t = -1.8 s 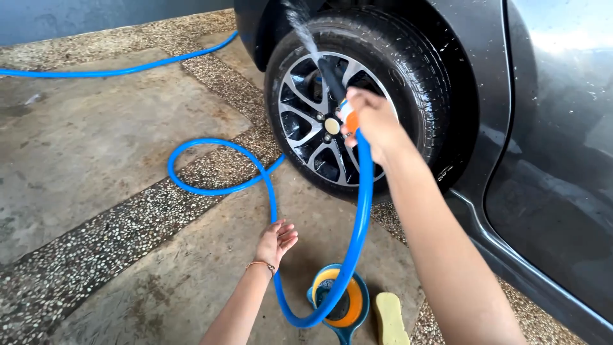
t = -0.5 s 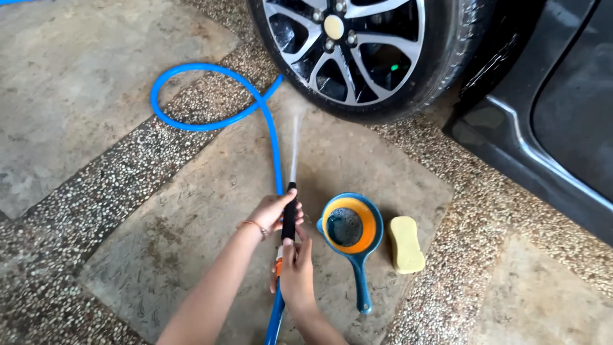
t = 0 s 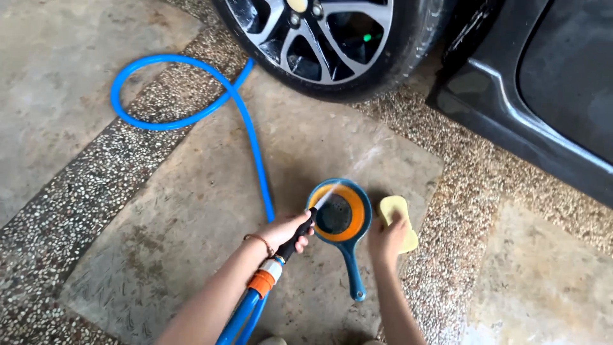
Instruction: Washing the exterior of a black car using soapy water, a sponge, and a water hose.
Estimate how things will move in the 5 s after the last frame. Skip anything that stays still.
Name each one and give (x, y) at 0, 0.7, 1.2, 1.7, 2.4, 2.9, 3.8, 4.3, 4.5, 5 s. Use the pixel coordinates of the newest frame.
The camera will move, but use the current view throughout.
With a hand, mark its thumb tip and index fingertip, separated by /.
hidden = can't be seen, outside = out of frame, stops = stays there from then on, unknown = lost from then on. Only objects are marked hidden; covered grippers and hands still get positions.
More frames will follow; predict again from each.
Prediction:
blue hose with black spray nozzle: (290, 244) (294, 246) (294, 244) (290, 241) (291, 240) (286, 232) (174, 223) (142, 232) stops
blue and orange water dipper: (339, 213) (339, 213) (339, 213) (339, 213) (339, 213) (339, 213) (339, 213) (330, 220) stops
yellow sponge: (398, 223) (396, 212) (396, 212) (396, 212) (396, 212) (396, 212) (380, 186) (324, 213) (321, 215) (326, 224)
left hand: (308, 212)/(309, 225) (311, 220)/(313, 233) (314, 218)/(311, 228) (313, 213)/(311, 222) (305, 228)/(289, 203) (294, 223)/(278, 192) (195, 211)/(189, 204) (303, 215)/(297, 199) (298, 223)/(297, 210) (298, 223)/(299, 205)
right hand: (376, 220)/(396, 209) (342, 203)/(335, 195) (352, 193)/(342, 184) (319, 217)/(306, 212) (295, 208)/(312, 226) (299, 206)/(292, 212) (375, 216)/(388, 189) (320, 229)/(324, 208) (319, 225)/(320, 216) (313, 231)/(326, 205)

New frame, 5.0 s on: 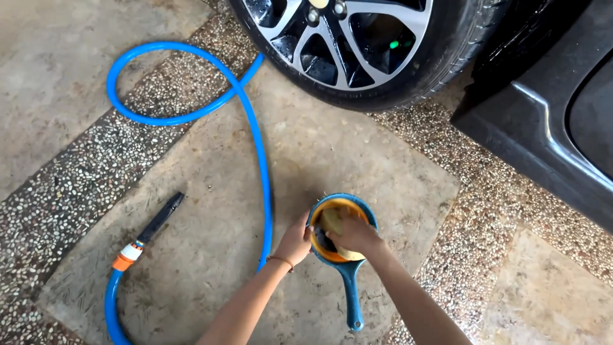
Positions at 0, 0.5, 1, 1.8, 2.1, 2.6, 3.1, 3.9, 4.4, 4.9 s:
blue hose with black spray nozzle: (155, 224) (155, 224) (155, 224) (155, 224) (155, 224) (155, 224) (155, 224) (155, 224) (154, 236) (284, 261)
yellow sponge: (341, 233) (339, 231) (350, 228) (338, 223) (343, 229) (339, 215) (337, 216) (335, 218) (347, 229) (389, 267)
left hand: (311, 228)/(314, 209) (308, 227)/(309, 209) (311, 224)/(307, 214) (347, 258)/(351, 268) (343, 257)/(351, 265) (343, 255)/(347, 262) (343, 261)/(350, 268) (289, 247)/(282, 242) (160, 241)/(147, 225) (269, 259)/(268, 238)
right hand: (325, 237)/(341, 212) (331, 230)/(323, 209) (333, 222)/(335, 202) (330, 220)/(329, 207) (325, 220)/(335, 195) (331, 224)/(324, 199) (331, 219)/(328, 210) (329, 242)/(328, 200) (345, 229)/(338, 212) (333, 246)/(325, 217)

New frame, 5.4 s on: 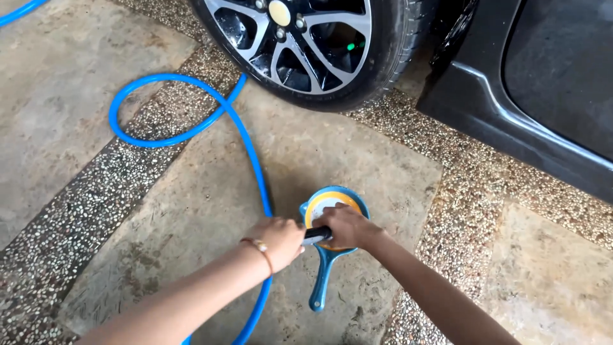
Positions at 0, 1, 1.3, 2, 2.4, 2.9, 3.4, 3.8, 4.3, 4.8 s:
blue hose with black spray nozzle: (302, 238) (308, 234) (308, 232) (300, 265) (314, 268) (329, 269) (332, 267) (331, 265) (311, 260) (300, 249)
left hand: (301, 246)/(294, 239) (303, 240)/(295, 239) (310, 238)/(299, 247) (305, 271)/(304, 275) (317, 273)/(316, 283) (333, 276)/(329, 278) (336, 272)/(337, 279) (336, 271)/(336, 273) (310, 277)/(303, 257) (291, 268)/(290, 244)
right hand: (324, 241)/(315, 230) (313, 246)/(309, 235) (306, 234)/(312, 224) (316, 242)/(301, 248) (332, 249)/(314, 251) (345, 252)/(328, 254) (343, 249)/(331, 253) (341, 246)/(330, 251) (328, 236)/(323, 241) (328, 237)/(317, 231)

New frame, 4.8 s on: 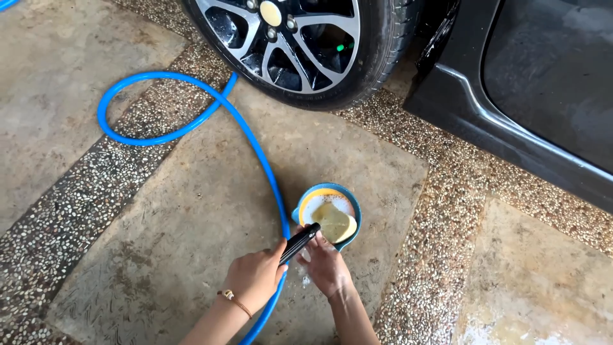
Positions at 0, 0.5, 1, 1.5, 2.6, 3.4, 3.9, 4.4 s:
blue hose with black spray nozzle: (291, 247) (273, 246) (266, 239) (273, 232) (162, 240) (162, 240) hidden hidden
yellow sponge: (334, 222) (334, 222) (334, 222) (334, 222) hidden (322, 221) (339, 160) hidden
left hand: (283, 267)/(281, 243) (255, 264)/(268, 237) (267, 256)/(264, 228) (260, 253)/(264, 222) (229, 256)/(225, 244) (327, 266)/(324, 268) unknown
right hand: (319, 233)/(307, 227) (298, 224)/(296, 230) (302, 218)/(289, 207) (299, 215)/(290, 213) (317, 222)/(317, 219) (323, 227)/(313, 212) (344, 223)/(328, 154) unknown

